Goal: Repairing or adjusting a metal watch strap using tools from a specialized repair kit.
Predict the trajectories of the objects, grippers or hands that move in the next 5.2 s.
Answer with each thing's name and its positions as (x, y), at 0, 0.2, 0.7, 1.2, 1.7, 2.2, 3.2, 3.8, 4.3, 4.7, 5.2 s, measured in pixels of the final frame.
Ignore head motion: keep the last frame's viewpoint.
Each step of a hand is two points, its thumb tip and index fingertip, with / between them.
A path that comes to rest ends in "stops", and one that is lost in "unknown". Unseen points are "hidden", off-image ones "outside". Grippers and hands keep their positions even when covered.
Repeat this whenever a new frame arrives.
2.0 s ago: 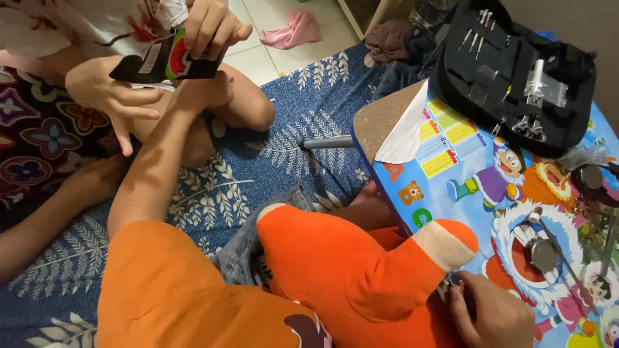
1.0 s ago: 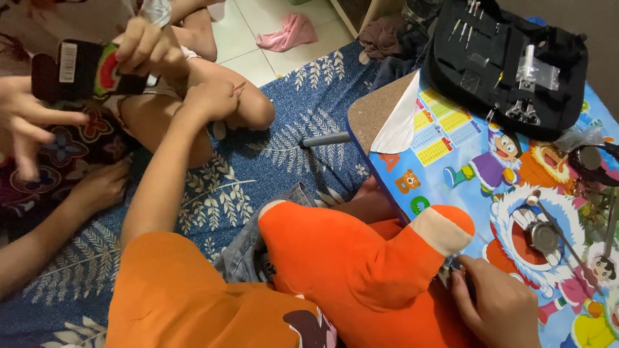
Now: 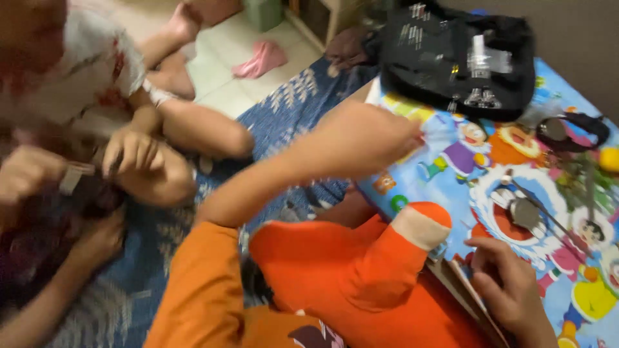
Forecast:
red-handled case knife: (419, 139) (594, 260) (598, 253) (605, 263) (523, 247) (513, 218) (498, 229) (476, 224) (474, 218) (475, 216) (470, 218)
left hand: (413, 147)/(396, 141) (568, 266)/(567, 244) outside (605, 270)/outside (572, 241)/(554, 227) (592, 227)/(568, 218) (601, 223)/(580, 212) (611, 175)/(601, 179) outside/(596, 183) outside/(589, 190) outside/(599, 184)
right hand: (475, 277)/(470, 244) (510, 264)/(509, 240) (524, 260)/(562, 243) (573, 266)/(590, 254) (508, 239)/(525, 245) (508, 219)/(518, 225) (503, 242)/(510, 235) (477, 236)/(488, 225) (480, 237)/(486, 226) (487, 233)/(489, 224) (487, 237)/(485, 227)

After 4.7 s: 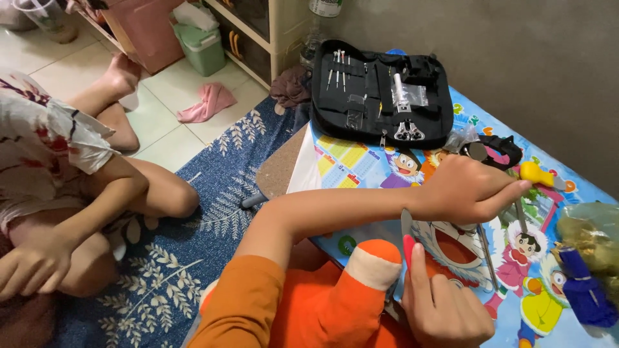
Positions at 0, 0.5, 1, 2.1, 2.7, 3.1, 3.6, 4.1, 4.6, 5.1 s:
red-handled case knife: (408, 243) (405, 245) (405, 242) (475, 228) (409, 242) (403, 238) (401, 235) (400, 241) stops
left hand: (520, 188)/(494, 205) (513, 187)/(503, 196) (516, 194)/(491, 206) (465, 195)/(451, 200) (488, 204)/(460, 211) (489, 205)/(464, 213) (488, 207)/(464, 214) (495, 229)/(476, 229) (505, 227)/(476, 229) (506, 225)/(484, 229)
right hand: (422, 257)/(421, 249) (423, 261)/(418, 252) (422, 260)/(419, 245) (481, 252)/(479, 229) (426, 275)/(410, 250) (417, 266)/(403, 245) (417, 265)/(402, 243) (414, 268)/(408, 247) (413, 274)/(404, 252) (415, 268)/(403, 249)

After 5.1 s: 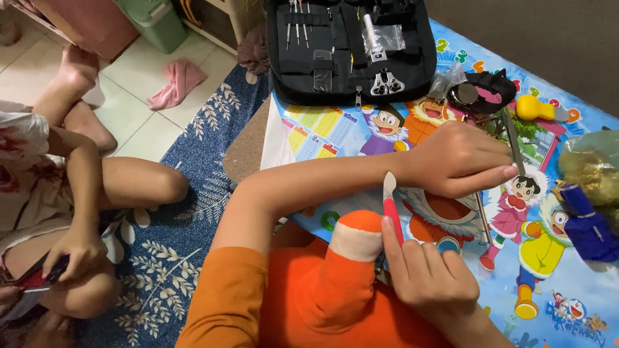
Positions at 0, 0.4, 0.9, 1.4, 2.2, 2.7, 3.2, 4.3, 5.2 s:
red-handled case knife: (390, 207) (390, 209) (389, 209) (489, 198) (573, 195) (558, 221) (571, 227) (521, 235) (453, 245)
left hand: (508, 171)/(483, 177) (509, 173)/(481, 178) (506, 169)/(479, 180) (496, 146)/(485, 145) outside/(584, 121) (594, 164)/(574, 161) (589, 169)/(570, 166) (598, 170)/(576, 168) (606, 102)/(555, 127)
right hand: (410, 230)/(395, 211) (408, 238)/(395, 215) (405, 239)/(395, 217) (477, 223)/(494, 188) (550, 217)/(534, 198) (544, 236)/(559, 226) (556, 244)/(564, 235) (517, 250)/(519, 237) (458, 265)/(457, 251)

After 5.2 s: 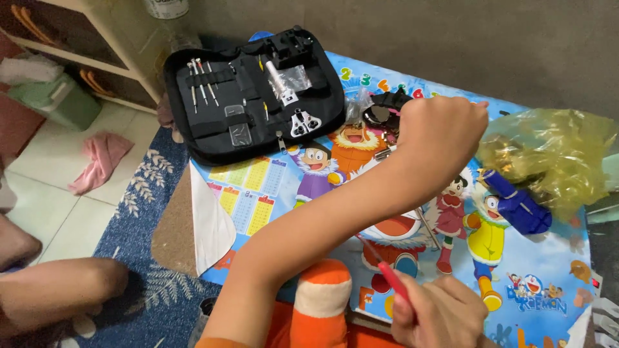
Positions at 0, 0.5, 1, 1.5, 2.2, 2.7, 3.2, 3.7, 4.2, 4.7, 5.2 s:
red-handled case knife: (390, 276) (481, 226) (423, 199) (295, 115) (246, 102) stops
left hand: (478, 107)/(449, 135) outside/(137, 2) outside outside (426, 147)/(379, 150) (398, 213)/(400, 177) (393, 194)/(390, 183) (390, 189)/(383, 186) (381, 190)/(379, 196) (384, 195)/(381, 203) (377, 188)/(377, 194)
right hand: (405, 288)/(400, 275) (495, 247)/(471, 256) (438, 216)/(425, 212) (309, 138)/(313, 103) outside unknown

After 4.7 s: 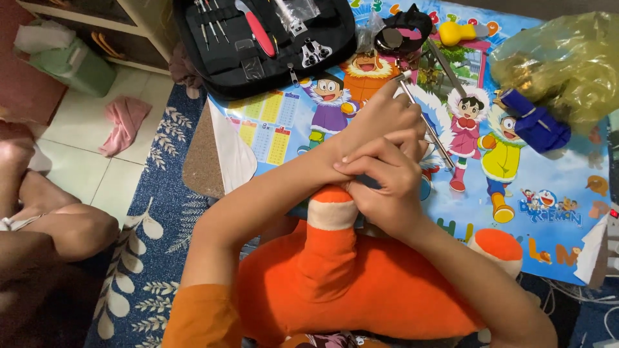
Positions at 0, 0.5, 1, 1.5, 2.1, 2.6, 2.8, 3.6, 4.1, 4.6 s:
small metal hammer: (426, 124) (426, 124) (419, 106) (441, 91) (435, 100) (481, 96) (472, 73) (443, 106) (454, 85) (450, 94)
left hand: (406, 117)/(404, 126) (399, 112)/(399, 117) (397, 120)/(405, 106) (392, 98)/(394, 88) (398, 112)/(406, 34) (404, 107)/(385, 62) (404, 110)/(387, 64) (399, 105)/(389, 67) (395, 104)/(387, 71) (393, 108)/(389, 72)
right hand: (332, 164)/(337, 171) (356, 150)/(362, 151) (420, 128)/(428, 104) (447, 107)/(447, 105) (437, 97)/(453, 109) (458, 100)/(475, 125) (466, 91)/(476, 116) (457, 103)/(476, 127) (458, 98)/(475, 127) (461, 104)/(472, 124)

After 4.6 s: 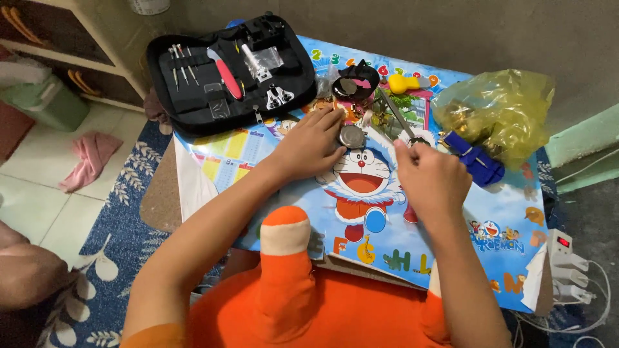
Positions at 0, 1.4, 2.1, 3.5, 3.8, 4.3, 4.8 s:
small metal hammer: (388, 140) (381, 150) (374, 151) (367, 153) (363, 160) (373, 152) (373, 152)
left hand: (344, 150)/(341, 120) (297, 116)/(297, 109) (293, 121)/(292, 119) (309, 135)/(306, 131) (310, 134)/(311, 128) (312, 129)/(315, 118) (307, 138)/(295, 123)
right hand: (397, 149)/(409, 166) (394, 150)/(405, 174) (385, 152)/(396, 178) (379, 154)/(390, 179) (373, 159)/(389, 184) (385, 156)/(394, 182) (386, 154)/(394, 175)

